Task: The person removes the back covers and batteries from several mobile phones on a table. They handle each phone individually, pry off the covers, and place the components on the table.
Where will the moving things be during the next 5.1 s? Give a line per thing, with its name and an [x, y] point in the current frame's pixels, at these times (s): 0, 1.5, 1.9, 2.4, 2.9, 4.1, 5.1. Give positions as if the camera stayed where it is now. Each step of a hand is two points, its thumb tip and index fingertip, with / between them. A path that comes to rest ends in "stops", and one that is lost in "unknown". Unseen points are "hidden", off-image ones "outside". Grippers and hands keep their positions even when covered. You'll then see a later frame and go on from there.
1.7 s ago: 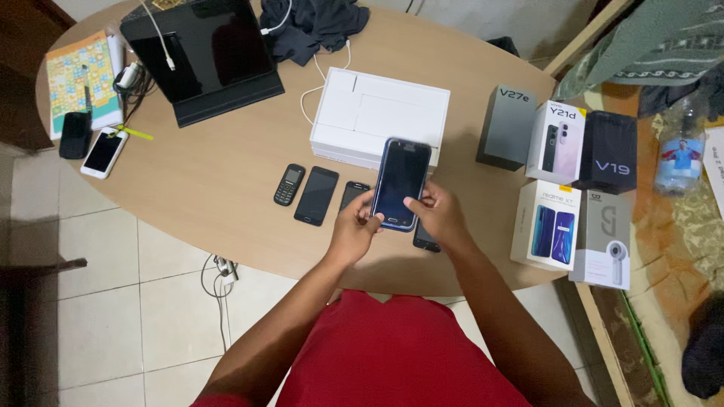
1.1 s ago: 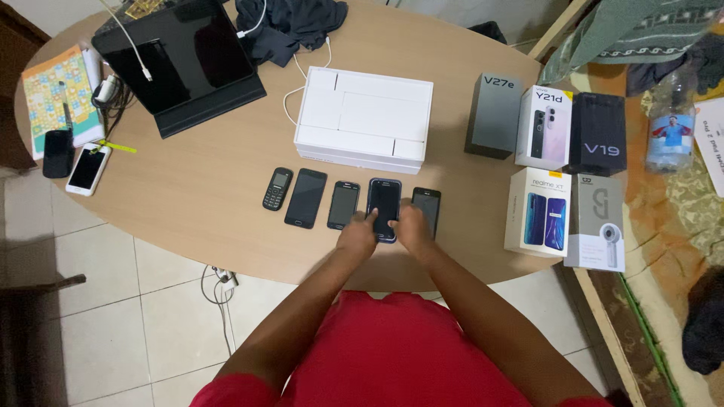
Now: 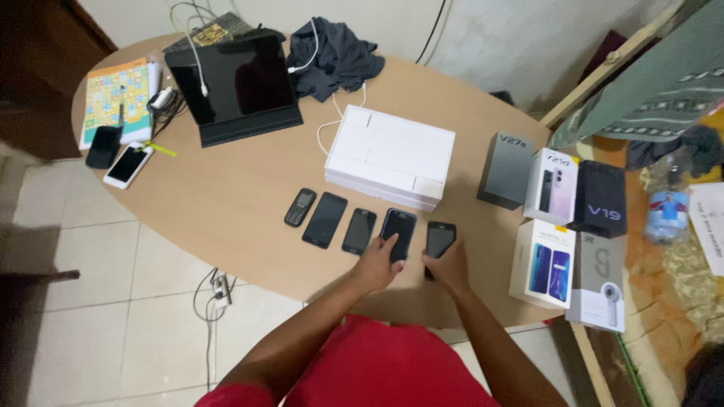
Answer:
black ASUS smartphone: [439, 245] hidden [373, 301] [356, 298] [339, 310] hidden [416, 274]
white phone back cover: hidden [406, 212] [416, 221] [409, 242] [407, 248] [413, 240] [433, 217]
left hand: [402, 263]/[395, 231] [402, 194]/[420, 220] [408, 188]/[432, 206] [401, 218]/[425, 232] [399, 220]/[427, 242] [402, 216]/[427, 227] [416, 246]/[424, 197]
right hand: [422, 253]/[453, 230] [391, 267]/[406, 236] [397, 240]/[406, 210] [390, 245]/[404, 240] [387, 249]/[404, 246] [386, 252]/[409, 237] [454, 173]/[441, 190]

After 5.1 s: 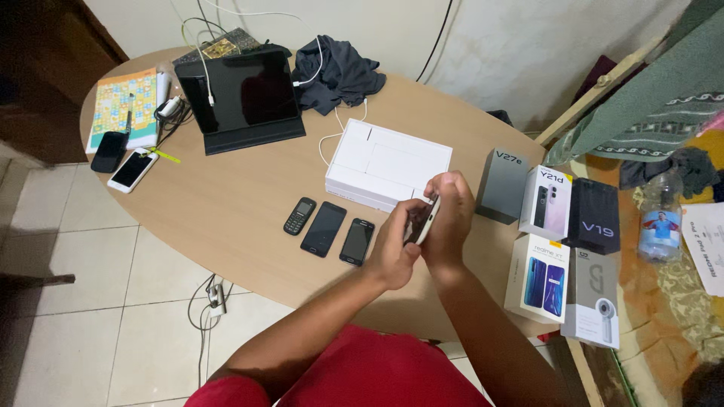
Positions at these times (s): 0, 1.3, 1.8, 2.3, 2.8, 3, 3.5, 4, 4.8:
black ASUS smartphone: [421, 223] [411, 227] [411, 226] [411, 221] [408, 220] [409, 220] [409, 236] [409, 241] [404, 246]
white phone back cover: [429, 222] [417, 225] [417, 225] [414, 221] [412, 229] [411, 232] [410, 238] [410, 242] [405, 249]
left hand: [413, 248]/[420, 203] [405, 250]/[412, 210] [404, 251]/[411, 210] [405, 223]/[418, 212] [403, 223]/[419, 217] [405, 216]/[421, 216] [404, 217]/[419, 211] [410, 217]/[430, 213] [405, 220]/[420, 228]
right hand: [449, 180]/[437, 196] [462, 192]/[433, 198] [456, 191]/[430, 199] [431, 206]/[417, 212] [415, 204]/[415, 214] [419, 198]/[415, 213] [448, 171]/[428, 192] [441, 180]/[429, 198] [433, 185]/[422, 205]

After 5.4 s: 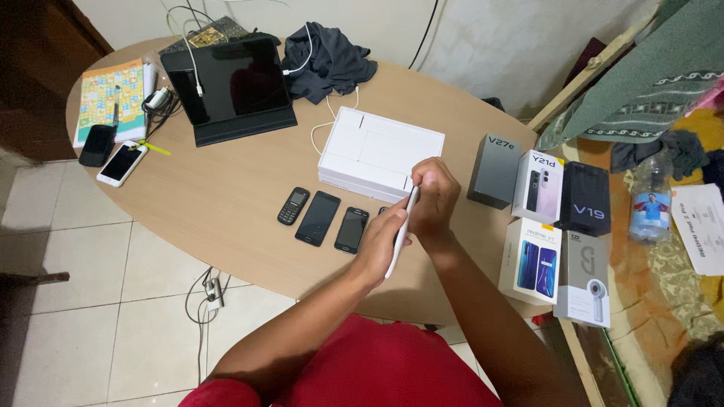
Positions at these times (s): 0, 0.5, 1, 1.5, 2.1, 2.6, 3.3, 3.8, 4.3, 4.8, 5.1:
black ASUS smartphone: [400, 232] [398, 229] [399, 234] [391, 240] [392, 249] [388, 237] [394, 227] [388, 243] [390, 238] [379, 249] [377, 252]
white phone back cover: [402, 233] [400, 232] [400, 236] [393, 244] [394, 253] [392, 239] [397, 232] [392, 246] [392, 260] [382, 252] [379, 254]
left hand: [398, 212]/[414, 198] [399, 211]/[412, 197] [399, 214]/[412, 204] [394, 207]/[408, 216] [396, 212]/[411, 226] [379, 219]/[404, 205] [338, 204]/[400, 212] [392, 249]/[402, 215] [394, 254]/[396, 213] [392, 223]/[397, 225] [390, 229]/[398, 223]
right hand: [432, 169]/[419, 185] [432, 167]/[418, 184] [423, 170]/[418, 192] [409, 180]/[405, 198] [404, 189]/[406, 203] [409, 200]/[418, 187] [418, 229]/[440, 205] [415, 229]/[428, 217] [414, 208]/[420, 210] [397, 226]/[402, 214] [400, 240]/[408, 210]

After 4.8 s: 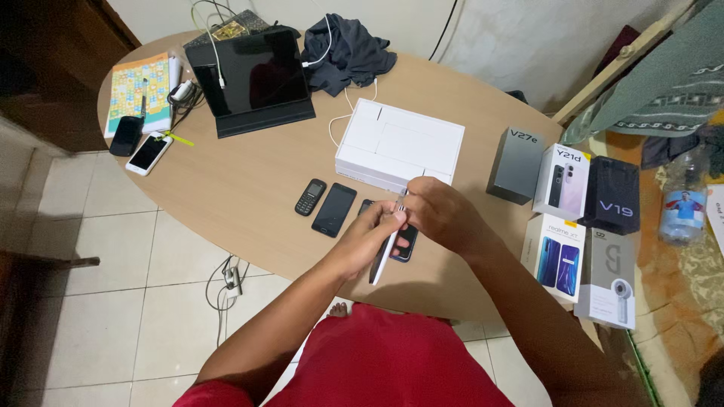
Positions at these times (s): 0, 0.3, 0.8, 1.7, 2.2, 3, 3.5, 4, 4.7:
black ASUS smartphone: [386, 239] [383, 241] [382, 244] [382, 235] [389, 238] [374, 237] [365, 234] [354, 224] [348, 224]
white phone back cover: [389, 242] [386, 243] [385, 248] [386, 238] [393, 244] [401, 244] [404, 242] [409, 230] [427, 234]
black ASUS battery: hidden hidden hidden hidden hidden [372, 252] [366, 250] [356, 239] [350, 239]
left hand: [399, 213]/[405, 215] [397, 218]/[407, 213] [401, 221]/[403, 215] [389, 214]/[401, 203] [394, 223]/[409, 207] [357, 211]/[394, 212] [342, 206]/[389, 202] [321, 195]/[370, 188] [309, 195]/[375, 185]
right hand: [404, 216]/[409, 203] [408, 230]/[416, 199] [403, 233]/[413, 205] [402, 230]/[414, 171] [397, 245]/[410, 182] [396, 239]/[410, 186] [410, 229]/[417, 177] [428, 195]/[432, 162] [438, 194]/[436, 167]

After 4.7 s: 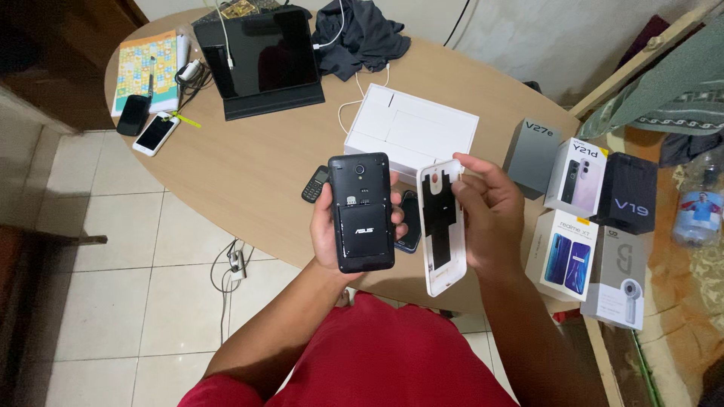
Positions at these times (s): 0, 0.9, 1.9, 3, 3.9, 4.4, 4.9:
black ASUS smartphone: [362, 213] [371, 209] [403, 201] [417, 203] [424, 211] [418, 209] [435, 193]
white phone back cover: [442, 226] [441, 215] hidden [453, 235] [461, 239] stops
black ASUS battery: [363, 228] [372, 226] [402, 221] [419, 221] [426, 233] [420, 229] [450, 193]
left hand: [323, 181]/[391, 174] [332, 179]/[398, 173] [366, 166]/[436, 166] [423, 218]/[422, 166] [419, 202]/[436, 175] [412, 197]/[426, 168] [394, 192]/[419, 198]
right hand: [457, 186]/[456, 157] [459, 187]/[466, 155] [535, 352]/[587, 330] [468, 231]/[483, 219] [473, 336]/[481, 328] [444, 267]/[474, 248] [475, 203]/[490, 177]

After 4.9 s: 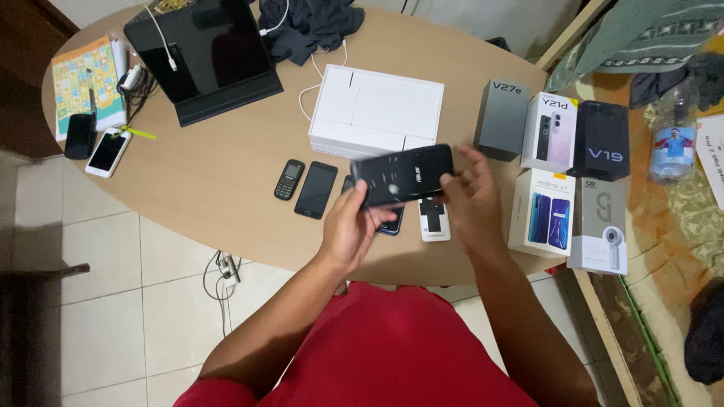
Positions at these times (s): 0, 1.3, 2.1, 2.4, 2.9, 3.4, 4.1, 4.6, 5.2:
black ASUS smartphone: [403, 176] [376, 182] [371, 177] [376, 178] [381, 181] [382, 166] [369, 167] [384, 217] [371, 223]
black ASUS battery: [417, 174] [378, 173] [390, 171] [425, 160] [426, 176] [416, 178] [466, 165] [467, 221] [458, 215]
left hand: [360, 182]/[387, 183] [352, 190]/[376, 174] [349, 181]/[380, 176] [369, 217]/[378, 173] [353, 209]/[364, 169] [379, 162]/[369, 122] [367, 178]/[357, 142] [376, 221]/[376, 200] [366, 227]/[365, 209]
right hand: [444, 180]/[456, 151] [370, 196]/[384, 149] [382, 187]/[390, 160] [426, 165]/[428, 161] [429, 183]/[431, 173] [422, 173]/[416, 169] [474, 163]/[472, 161] [468, 217]/[470, 213] [462, 216]/[476, 215]

